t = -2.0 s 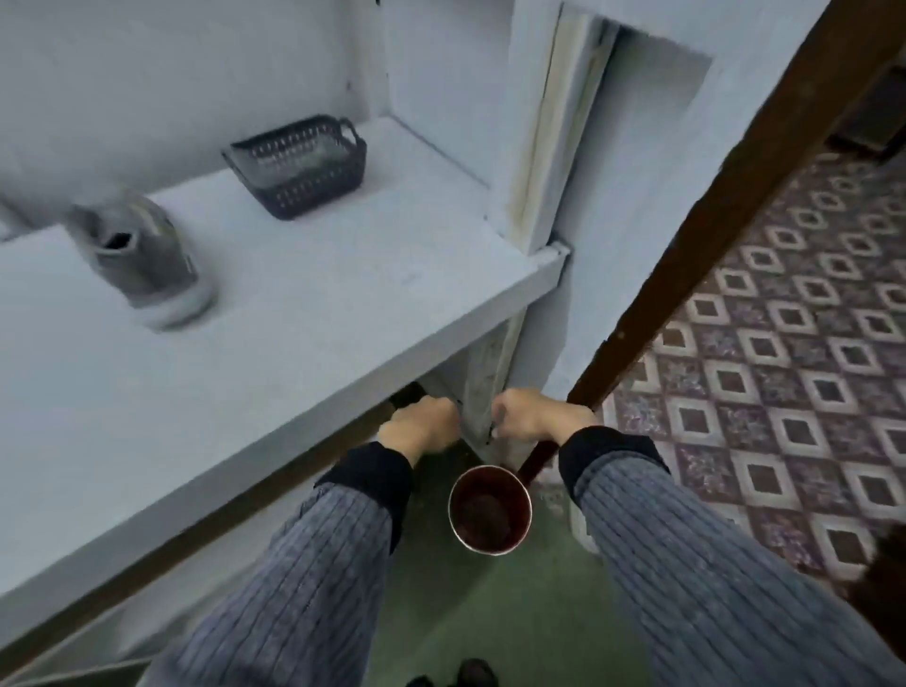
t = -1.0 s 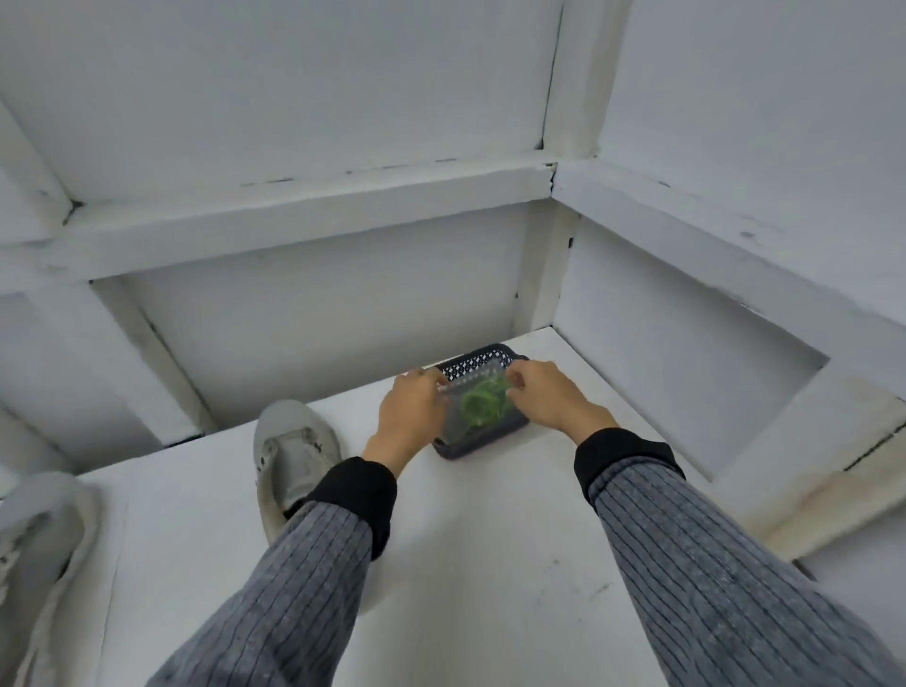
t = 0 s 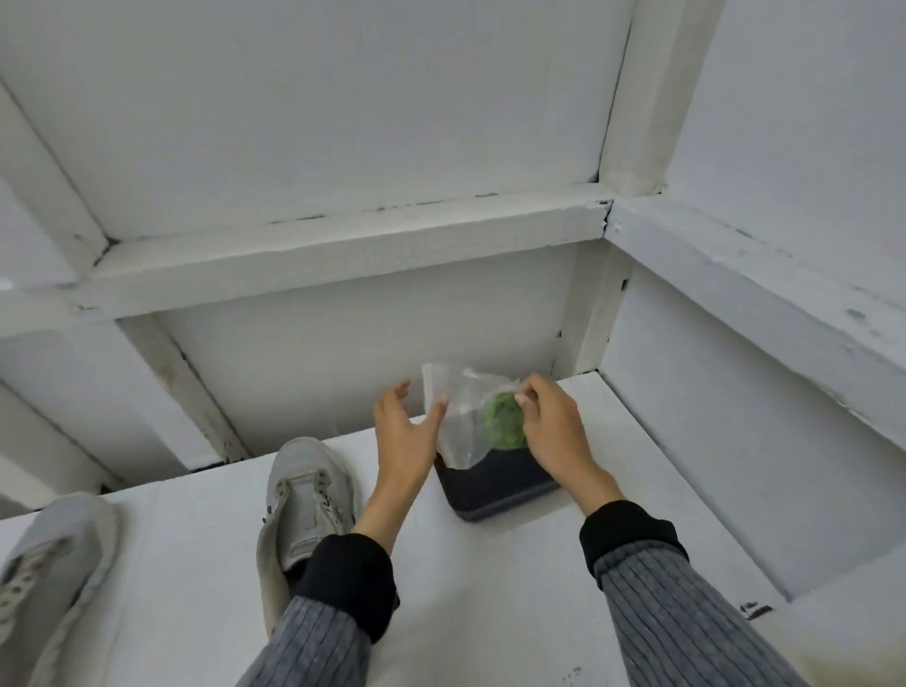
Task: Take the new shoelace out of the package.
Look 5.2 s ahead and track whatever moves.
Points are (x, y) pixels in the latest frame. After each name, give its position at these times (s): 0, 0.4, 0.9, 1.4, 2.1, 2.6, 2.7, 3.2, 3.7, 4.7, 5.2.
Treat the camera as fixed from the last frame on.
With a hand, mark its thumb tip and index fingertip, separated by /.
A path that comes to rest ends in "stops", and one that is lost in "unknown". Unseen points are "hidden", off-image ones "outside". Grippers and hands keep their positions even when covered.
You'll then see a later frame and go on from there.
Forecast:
clear plastic zip bag: (469, 412) (423, 440) (403, 481) (419, 492) (430, 493) (425, 485) (426, 482) (430, 457) (479, 476) (450, 477) (450, 450)
green shoelace: (503, 419) (450, 457) hidden hidden hidden (412, 522) (408, 519) (396, 468) (420, 460) (507, 527) (542, 570)
green shoelace: (505, 425) (455, 465) hidden hidden hidden (416, 527) (412, 525) (398, 474) (427, 467) (512, 533) (543, 576)
left hand: (441, 394)/(413, 380) (398, 407)/(394, 404) (377, 466)/(403, 453) (402, 458)/(415, 456) (410, 458)/(428, 458) (370, 468)/(371, 471) (378, 459)/(380, 461) (383, 443)/(387, 433) (412, 442)/(421, 430) (356, 442)/(382, 454) (356, 453)/(380, 450)
right hand: (523, 397)/(519, 405) (488, 408)/(492, 392) (413, 461)/(401, 449) (408, 472)/(412, 467) (435, 462)/(416, 464) (491, 450)/(479, 452) (490, 444)/(470, 445) (417, 487)/(431, 442) (467, 476)/(436, 478) (509, 529)/(502, 503) (548, 549)/(550, 518)

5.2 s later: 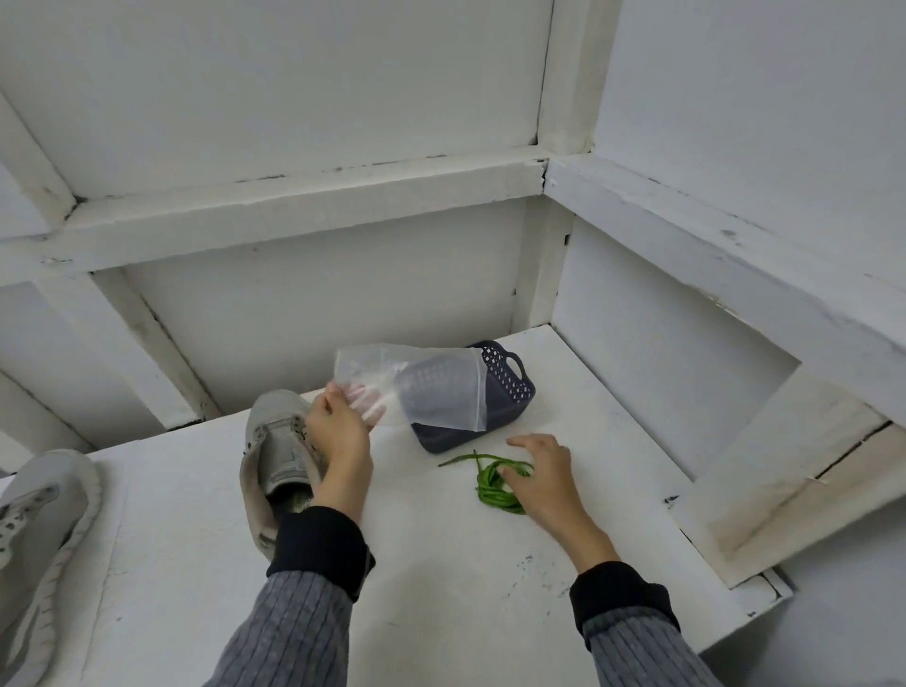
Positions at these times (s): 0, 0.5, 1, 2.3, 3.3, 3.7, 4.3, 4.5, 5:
clear plastic zip bag: (413, 385) (456, 377) (464, 391) (460, 399) stops
green shoelace: (498, 482) (502, 480) (502, 480) (327, 435) (302, 427) (203, 460) (30, 514) (39, 507) (64, 522)
green shoelace: (500, 487) (505, 485) (505, 485) (457, 476) (474, 483) stops
left hand: (327, 389)/(350, 387) (399, 388)/(404, 397) (445, 411)/(433, 425) (317, 444)/(332, 435) (291, 432)/(305, 421) (185, 467)/(206, 441) outside/(31, 490) (10, 516)/(37, 483) (40, 514)/(42, 468)
right hand: (503, 463)/(504, 439) (508, 382)/(514, 371) (477, 405)/(465, 387) (444, 480)/(445, 456) (478, 515)/(465, 482) (291, 465)/(279, 456) (80, 500)/(65, 499) (80, 499)/(66, 499) (88, 517)/(78, 511)

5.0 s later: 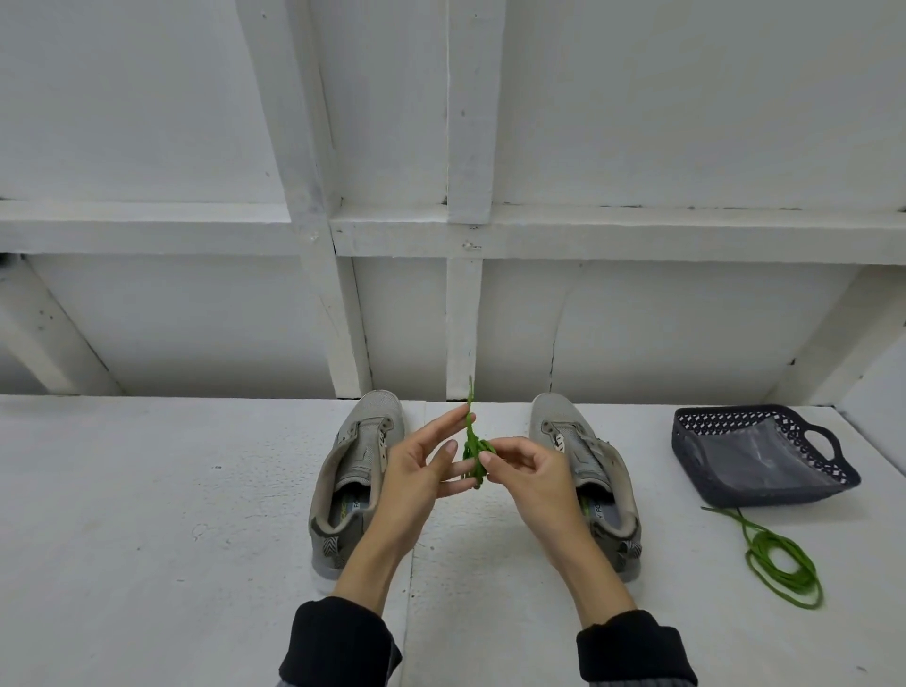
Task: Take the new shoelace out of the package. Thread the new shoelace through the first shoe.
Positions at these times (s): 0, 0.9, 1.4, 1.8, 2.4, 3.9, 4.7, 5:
green shoelace: (476, 452) (470, 457) (469, 459) (507, 461) (506, 462) (557, 460) stops
gray sneaker: (354, 480) (372, 497) (372, 487) (464, 495) (453, 498) (458, 515) (463, 541) (465, 543)
gray sneaker: (590, 480) (590, 480) (588, 481) (625, 467) (647, 472) stops
left hand: (457, 439)/(466, 403) (377, 428)/(394, 416) (347, 437)/(354, 426) (433, 452)/(447, 440) (423, 453)/(435, 437) (444, 444)/(452, 429) (470, 445)/(468, 433) (470, 445)/(469, 431)
right hand: (482, 454)/(479, 446) (519, 458)/(513, 437) (560, 484)/(579, 464) (608, 468)/(606, 439) (553, 452)/(552, 433) (484, 435)/(481, 442) (484, 438)/(483, 444) (490, 451)/(483, 444)

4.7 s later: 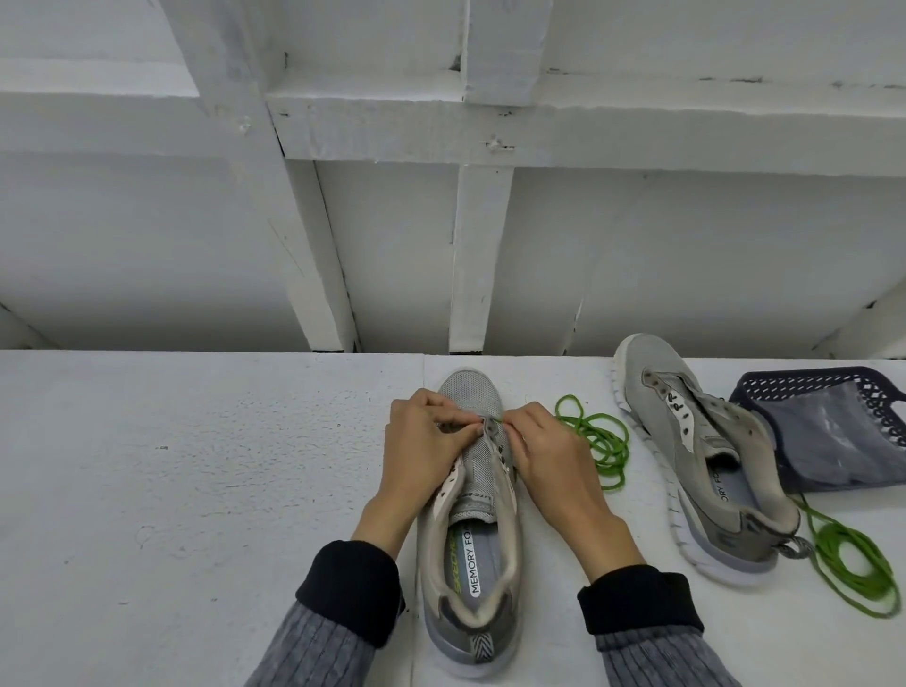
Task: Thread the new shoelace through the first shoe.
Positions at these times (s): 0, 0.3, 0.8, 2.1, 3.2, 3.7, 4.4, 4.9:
green shoelace: (597, 442) (595, 442) (594, 445) (594, 446) (594, 444) (593, 447) (571, 447) (569, 449)
left hand: (485, 424)/(483, 410) (485, 424)/(485, 410) (470, 412)/(471, 418) (434, 428)/(442, 426) (430, 427)/(437, 427) (399, 403)/(407, 407) (381, 408)/(386, 410) (298, 422)/(314, 432)
right hand: (506, 422)/(501, 423) (510, 432)/(501, 422) (492, 411)/(487, 397) (459, 422)/(461, 425) (442, 425)/(442, 426) (464, 431)/(492, 398) (498, 474)/(496, 466) (504, 472)/(505, 472)

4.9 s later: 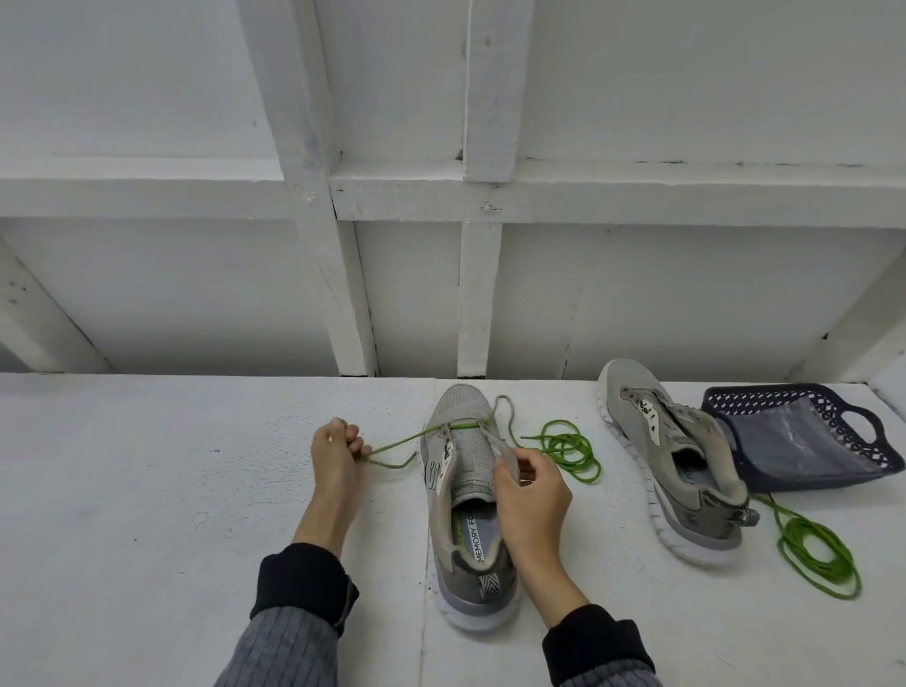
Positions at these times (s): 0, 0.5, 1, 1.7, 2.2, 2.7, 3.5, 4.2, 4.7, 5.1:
green shoelace: (558, 448) (559, 447) (551, 447) (535, 440) (531, 437) (533, 437) (454, 423) (480, 420) (489, 417) (488, 420)
left hand: (332, 423)/(345, 430) (434, 421)/(436, 428) (399, 419)/(405, 421) (347, 425)/(346, 419) (399, 458)/(406, 443) (394, 449)/(393, 448) (456, 408)/(469, 410) (471, 394)/(488, 388) (482, 403)/(494, 430) (474, 404)/(486, 428)
right hand: (501, 458)/(501, 455) (500, 460)/(500, 457) (502, 459)/(500, 458) (503, 457)/(502, 458) (501, 460)/(501, 459) (496, 459)/(498, 457) (546, 432)/(537, 423) (501, 379)/(501, 382) (515, 400)/(518, 377) (512, 401)/(510, 384)

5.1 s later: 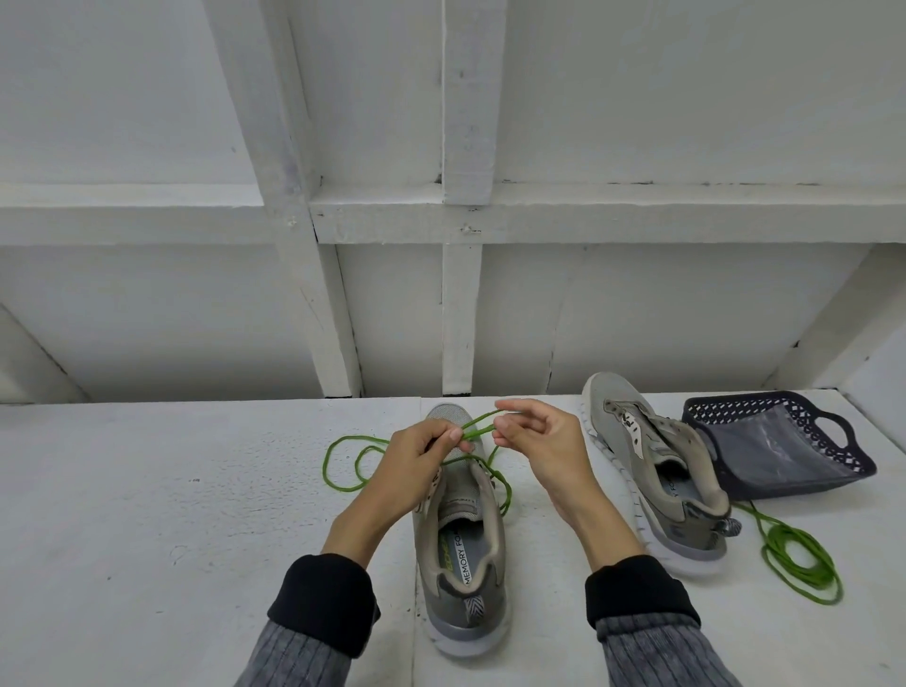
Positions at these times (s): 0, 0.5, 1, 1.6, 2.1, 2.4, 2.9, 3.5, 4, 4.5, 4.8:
green shoelace: (473, 439) (474, 441) (468, 434) (470, 441) (465, 437) (503, 474) (516, 480) (504, 464) (508, 460) (534, 484) (519, 464)
left hand: (459, 424)/(471, 447) (454, 432)/(465, 460) (445, 412)/(440, 447) (456, 404)/(449, 439) (414, 388)/(409, 420) (463, 397)/(457, 432) (456, 394)/(459, 420) (424, 443)/(436, 432) (438, 441)/(454, 439) (452, 408)/(461, 423) (405, 401)/(416, 424)
right hand: (496, 420)/(494, 403) (496, 423)/(490, 421) (542, 400)/(529, 405) (477, 414)/(458, 428) (555, 421)/(543, 418) (488, 403)/(469, 425) (506, 393)/(496, 383) (475, 347)/(473, 377) (456, 339)/(462, 370) (533, 381)/(525, 390) (518, 386)/(518, 413)

